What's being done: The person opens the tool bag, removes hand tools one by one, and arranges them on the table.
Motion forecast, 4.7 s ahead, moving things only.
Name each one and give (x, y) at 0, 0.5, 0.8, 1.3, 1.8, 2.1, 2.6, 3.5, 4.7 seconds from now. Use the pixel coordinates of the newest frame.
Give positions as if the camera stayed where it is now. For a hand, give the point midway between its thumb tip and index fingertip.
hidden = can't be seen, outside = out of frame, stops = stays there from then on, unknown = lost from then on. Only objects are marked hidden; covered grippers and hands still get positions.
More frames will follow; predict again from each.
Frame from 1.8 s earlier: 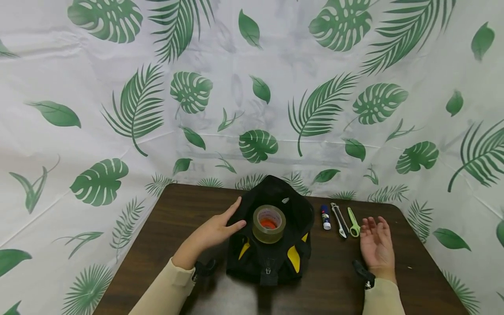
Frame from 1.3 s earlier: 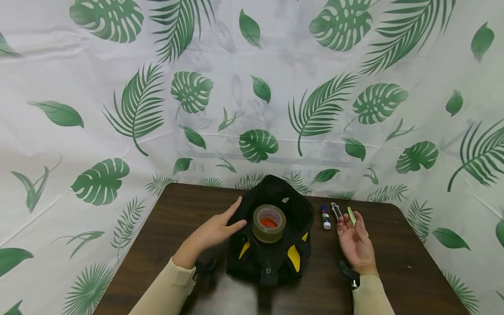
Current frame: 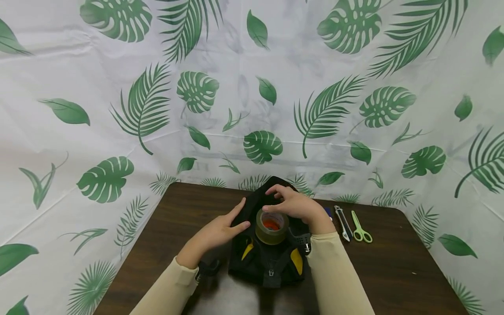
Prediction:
clear packing tape roll: (272, 226) (272, 226) (268, 226) (268, 225) (267, 216) (272, 208) (290, 198) (405, 208) (395, 236)
right hand: (267, 200) (261, 213) (264, 219) (267, 220) (271, 211) (275, 199) (294, 190) (411, 205) (405, 234)

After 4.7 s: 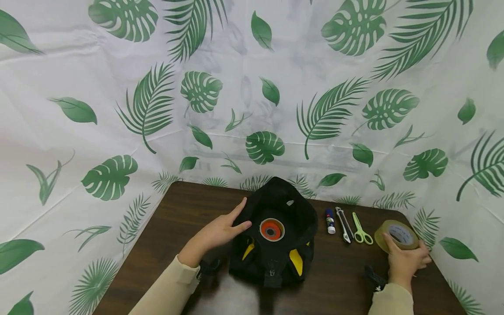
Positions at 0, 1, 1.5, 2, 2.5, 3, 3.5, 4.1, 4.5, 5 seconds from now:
right hand: (406, 236) (419, 238) (421, 237) (388, 222) (353, 215) (340, 196) (273, 207) (268, 217) (272, 222) (273, 220)

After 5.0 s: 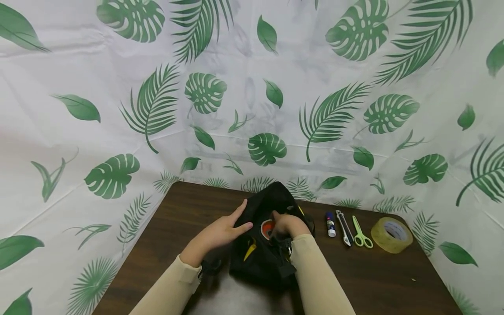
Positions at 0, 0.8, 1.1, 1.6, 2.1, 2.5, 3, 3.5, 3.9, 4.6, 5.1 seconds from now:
white tape roll with yellow core: (269, 230) (277, 203) (290, 198) (305, 204) (325, 219) (341, 242) (340, 250) (339, 254) stops
right hand: (274, 222) (281, 200) (295, 197) (312, 204) (333, 221) (347, 243) (345, 250) (345, 256) (345, 258) (352, 254) (342, 226)

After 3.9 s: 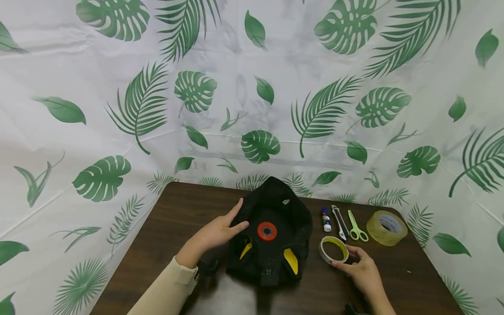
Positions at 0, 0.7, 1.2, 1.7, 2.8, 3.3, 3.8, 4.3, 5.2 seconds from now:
right hand: (340, 253) (347, 249) (336, 222) (299, 217) (255, 212) (262, 221) (267, 228) (272, 233) (269, 221)

